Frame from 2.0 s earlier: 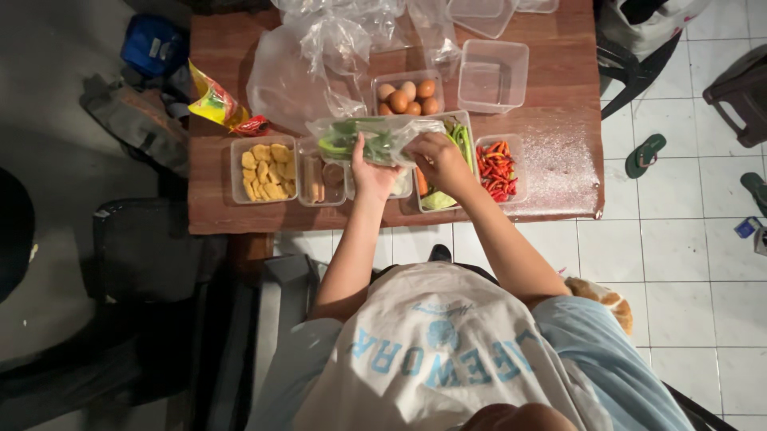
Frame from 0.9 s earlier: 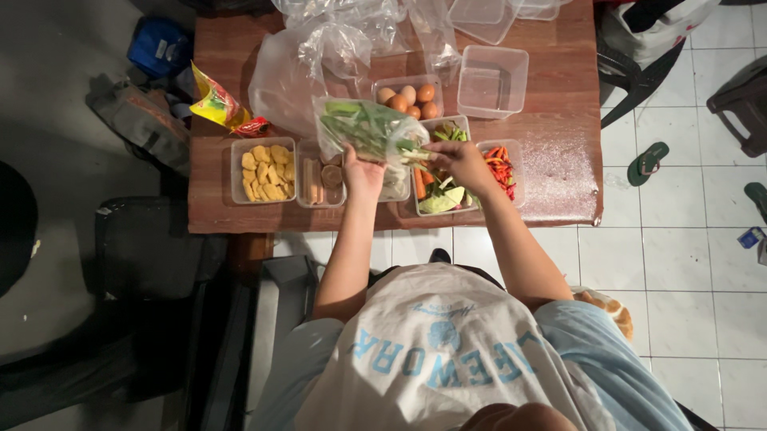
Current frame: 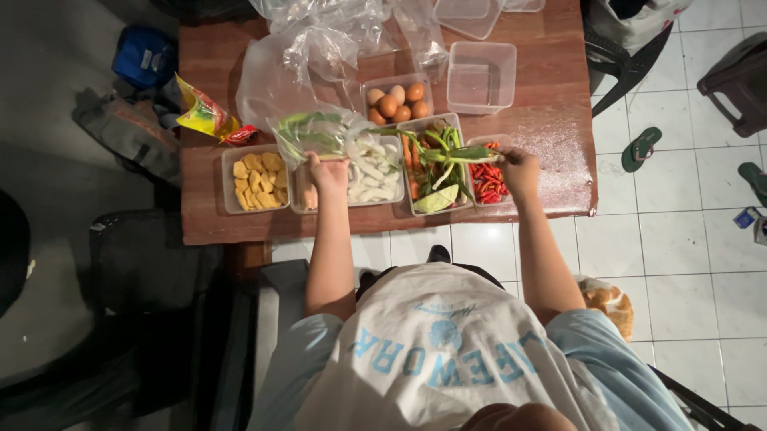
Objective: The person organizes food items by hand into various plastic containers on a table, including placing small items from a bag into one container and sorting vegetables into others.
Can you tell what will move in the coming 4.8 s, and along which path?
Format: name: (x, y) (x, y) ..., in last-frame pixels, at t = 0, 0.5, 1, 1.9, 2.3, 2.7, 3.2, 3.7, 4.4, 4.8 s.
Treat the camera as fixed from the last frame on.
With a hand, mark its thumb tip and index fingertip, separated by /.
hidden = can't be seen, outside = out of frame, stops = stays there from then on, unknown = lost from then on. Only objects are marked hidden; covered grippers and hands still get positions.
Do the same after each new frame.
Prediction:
clear plastic vegetable bag: (318, 134) (301, 131) (310, 134) (309, 135) (311, 135) (305, 131) (301, 136) (310, 140) (313, 141) (306, 142)
bunch of green onions: (453, 154) (462, 150) (418, 130) (408, 151) (405, 147) (393, 146) (406, 151) (418, 155) (414, 151) (410, 146)
bunch of leafy greens: (307, 132) (283, 131) (293, 131) (293, 133) (294, 132) (289, 130) (284, 135) (293, 138) stops
left hand: (306, 149)/(318, 133) (279, 151)/(289, 136) (289, 151)/(300, 134) (288, 151)/(303, 134) (289, 150)/(304, 132) (285, 146)/(299, 129) (281, 155)/(294, 137) (288, 156)/(302, 139) stops
right hand: (499, 158)/(497, 150) (507, 162)/(506, 152) (436, 168)/(442, 164) (404, 163)/(413, 150) (401, 144)/(408, 124) (379, 150)/(378, 142) (413, 151)/(416, 144) (438, 177)/(439, 168) (418, 166)/(415, 163) (392, 122)/(402, 114)

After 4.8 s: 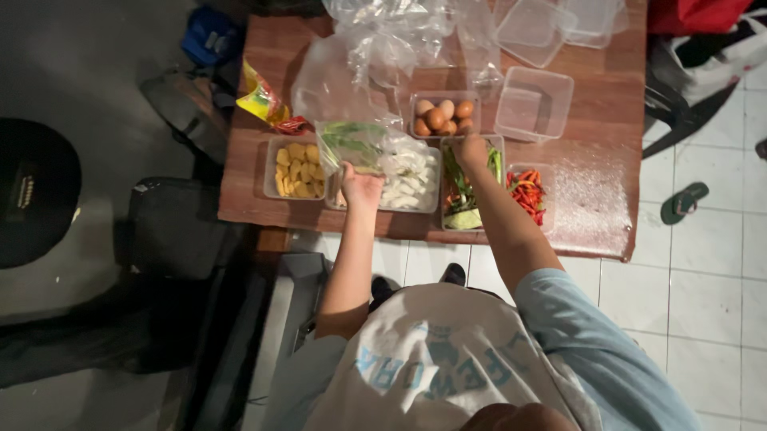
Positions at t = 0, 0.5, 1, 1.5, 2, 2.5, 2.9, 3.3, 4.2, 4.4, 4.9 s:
clear plastic vegetable bag: (360, 146) (372, 145) (411, 133) (430, 140) (437, 144) (438, 146) (434, 151) (433, 154) (396, 142) (370, 122) (350, 110)
bunch of green onions: (465, 168) (468, 168) (498, 174) (498, 174) (498, 174) (498, 174) (498, 174) (498, 174) (498, 174) hidden hidden
bunch of leafy greens: (351, 144) (360, 141) (398, 131) (418, 136) (428, 141) (430, 145) (430, 150) (435, 157) (446, 177) (452, 172) (459, 176)
left hand: (342, 159)/(360, 145) (349, 156)/(366, 143) (382, 146)/(404, 134) (392, 149)/(408, 131) (416, 144)/(418, 131) (401, 150)/(418, 131) (405, 143)/(419, 128) (382, 134)/(395, 125) (345, 118)/(352, 107) (313, 116)/(321, 102) (279, 105)/(288, 89)
right hand: (446, 140)/(457, 133) (468, 159)/(466, 156) (451, 172)/(447, 166) (463, 191)/(481, 169) (466, 185)/(465, 171) (467, 171)/(477, 151) (459, 171)/(460, 162) (470, 177)/(469, 163) (462, 205)/(459, 178) (474, 206)/(472, 177) (485, 210)/(487, 185)

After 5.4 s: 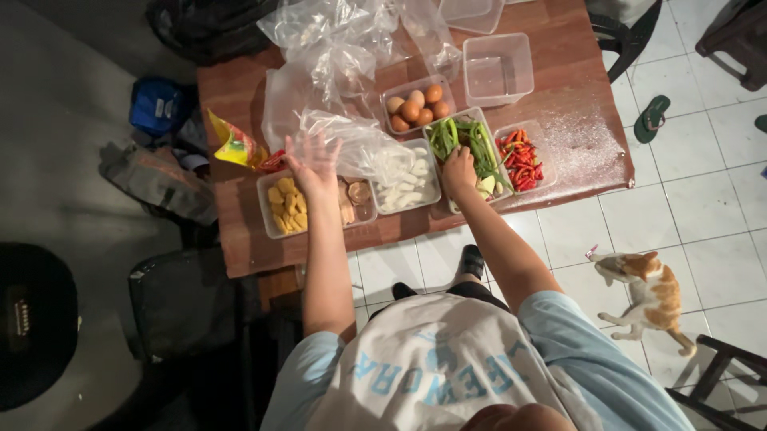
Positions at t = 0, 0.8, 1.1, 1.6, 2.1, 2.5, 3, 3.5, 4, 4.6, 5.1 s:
clear plastic vegetable bag: (354, 144) (513, 123) (498, 114) (391, 110) (344, 21) (321, 17) (321, 17) hidden hidden hidden hidden
bunch of leafy greens: (463, 146) (451, 157) (451, 157) (451, 157) (451, 157) (451, 157) (451, 157) (451, 157) (438, 147) (452, 151) (455, 149)
narrow clear plastic bag: (430, 38) (430, 38) (430, 38) (430, 38) outside outside outside hidden hidden hidden hidden
crumpled pile of clear plastic bags: (333, 30) (333, 30) (333, 30) (333, 30) (312, 27) (337, 39) stops
left hand: (286, 151)/(288, 136) (451, 98)/(472, 90) (485, 116)/(485, 116) (393, 122)/(367, 117) (327, 26)/(321, 25) (352, 70)/(335, 56) (299, 72)/(294, 59) (400, 177)/(396, 169) (434, 179)/(428, 159) (439, 201)/(447, 175) (457, 185)/(461, 176)
right hand: (444, 160)/(457, 145) (577, 134)/(552, 126) (538, 144)/(533, 127) (447, 71)/(440, 67) (426, 8)/outside (350, 2)/(351, 0) outside (462, 120)/(460, 103) (440, 177)/(438, 159) (508, 159)/(506, 146) (482, 167)/(484, 158)

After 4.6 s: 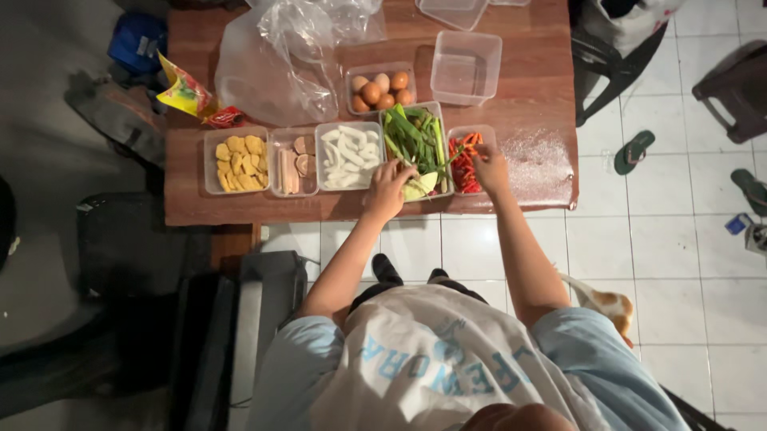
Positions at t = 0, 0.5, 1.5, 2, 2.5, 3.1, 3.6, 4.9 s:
large clear rectangular lid: (453, 10) (453, 10) (453, 10) (453, 10) (453, 10) (453, 10) (453, 10) outside
left hand: (396, 189)/(407, 164) (416, 177)/(420, 167) (393, 201)/(390, 203) (395, 192)/(395, 196) (355, 177)/(371, 187) (308, 201)/(311, 203) (389, 180)/(386, 168) (343, 176)/(316, 175)
right hand: (472, 158)/(472, 145) (444, 163)/(448, 154) (433, 145)/(438, 123) (430, 152)/(431, 140) (453, 166)/(460, 146) (430, 171)/(434, 150) (485, 168)/(484, 153) outside

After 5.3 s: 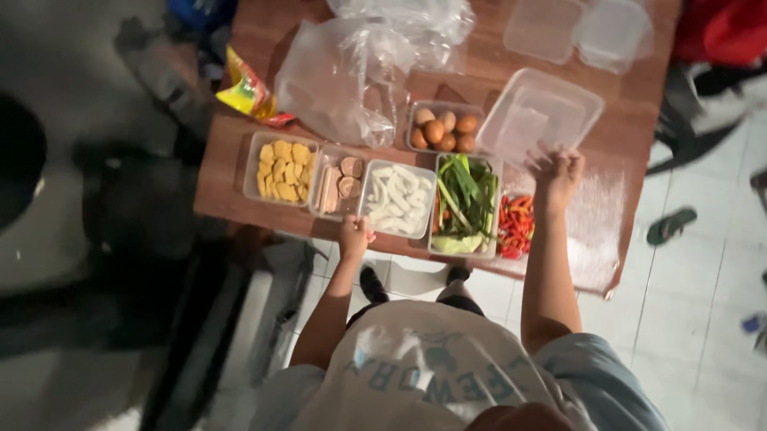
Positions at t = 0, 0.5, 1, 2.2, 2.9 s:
large clear rectangular lid: (539, 120) (615, 232) (568, 254) (565, 228) (565, 228)
left hand: (365, 215)/(363, 217) (372, 217)/(368, 222) (362, 213)/(363, 221) (441, 194)/(445, 192) (446, 193)/(448, 197)
right hand: (562, 153)/(563, 151) (605, 263)/(620, 264) (571, 268)/(568, 269) (622, 105)/(623, 100) (593, 69)/(632, 66)

